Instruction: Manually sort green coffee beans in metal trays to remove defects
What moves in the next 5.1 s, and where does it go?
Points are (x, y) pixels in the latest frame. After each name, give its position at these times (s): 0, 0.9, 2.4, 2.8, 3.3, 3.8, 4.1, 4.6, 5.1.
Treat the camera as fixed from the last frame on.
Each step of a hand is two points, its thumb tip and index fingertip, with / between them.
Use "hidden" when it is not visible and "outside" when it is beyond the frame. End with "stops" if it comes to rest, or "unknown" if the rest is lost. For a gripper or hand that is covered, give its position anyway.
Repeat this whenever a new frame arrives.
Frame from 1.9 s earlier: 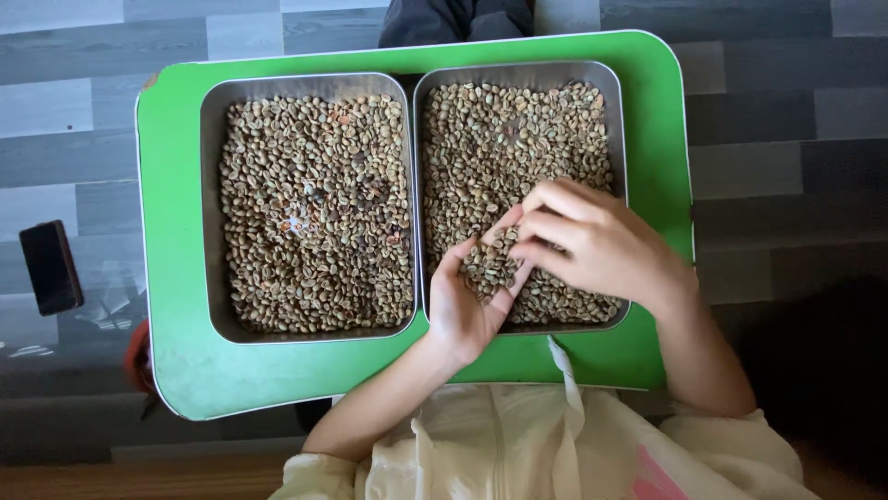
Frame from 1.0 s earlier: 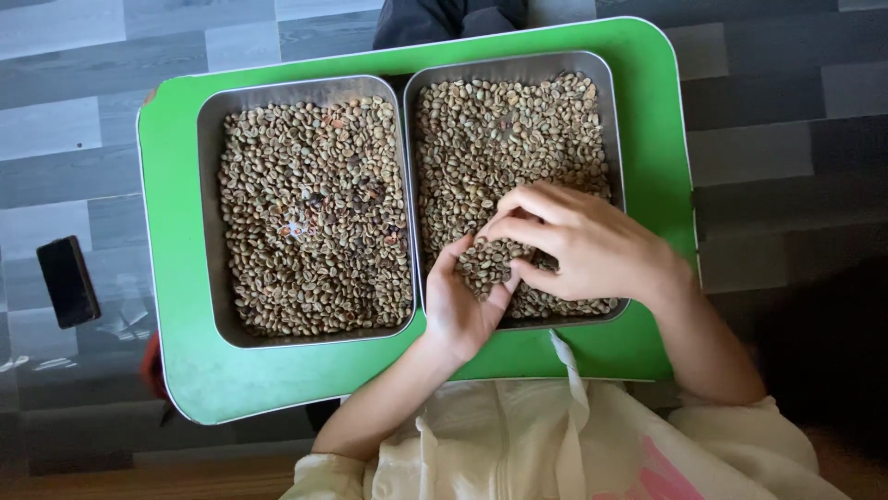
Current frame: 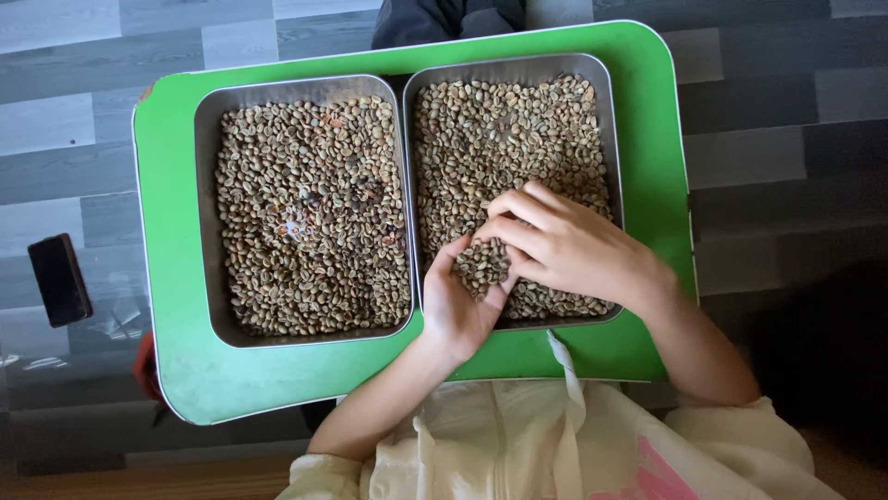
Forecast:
left hand: (461, 236)/(485, 234) (462, 240)/(486, 224) (462, 240)/(490, 223) (461, 247)/(489, 232) (465, 237)/(505, 205) stops
right hand: (511, 247)/(490, 239) (501, 264)/(483, 253) (499, 245)/(488, 252) (495, 233)/(486, 239) (561, 269)/(556, 263) (564, 278)/(536, 245) (550, 248)/(533, 227) (558, 216)/(540, 208) (559, 265)/(563, 262)

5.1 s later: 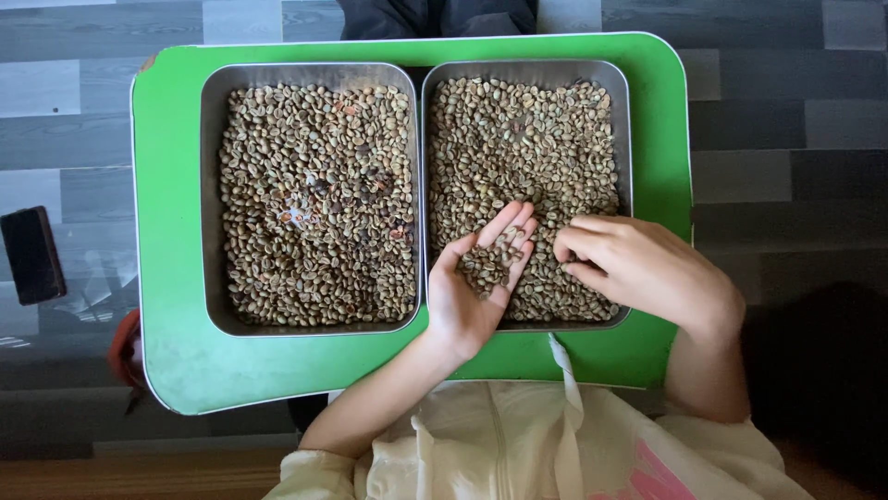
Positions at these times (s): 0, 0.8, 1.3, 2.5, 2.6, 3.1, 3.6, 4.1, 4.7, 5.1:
left hand: (475, 235)/(517, 205) (491, 238)/(521, 213) (505, 236)/(522, 223) (504, 232)/(518, 230) (497, 239)/(506, 234) (470, 239)/(485, 240) (468, 242)/(475, 239) (462, 243)/(493, 226) (465, 239)/(490, 233) (463, 240)/(487, 236)
right hand: (567, 270)/(570, 267) (541, 245)/(536, 222) (526, 240)/(517, 231) (508, 232)/(507, 232) (485, 234)/(483, 234) (488, 260)/(473, 252) (502, 279)/(476, 250) (495, 264)/(493, 251) (509, 264)/(504, 247) (505, 261)/(502, 251)

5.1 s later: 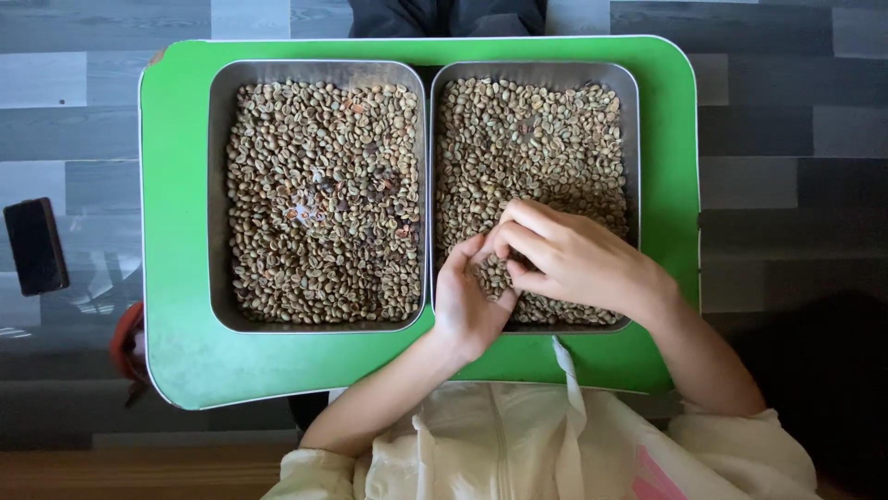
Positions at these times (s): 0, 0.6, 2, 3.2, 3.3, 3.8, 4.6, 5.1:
left hand: (470, 240)/(494, 236) (468, 241)/(495, 230) (470, 234)/(499, 223) (467, 233)/(514, 204) (460, 242)/(505, 215) (447, 236)/(503, 201) (506, 264)/(528, 199) (479, 260)/(524, 227)
right hand: (512, 262)/(510, 252) (518, 255)/(512, 252) (517, 275)/(481, 250) (553, 228)/(531, 228) (536, 254)/(516, 248) (528, 238)/(517, 224) (527, 231)/(522, 180) (507, 276)/(500, 219)

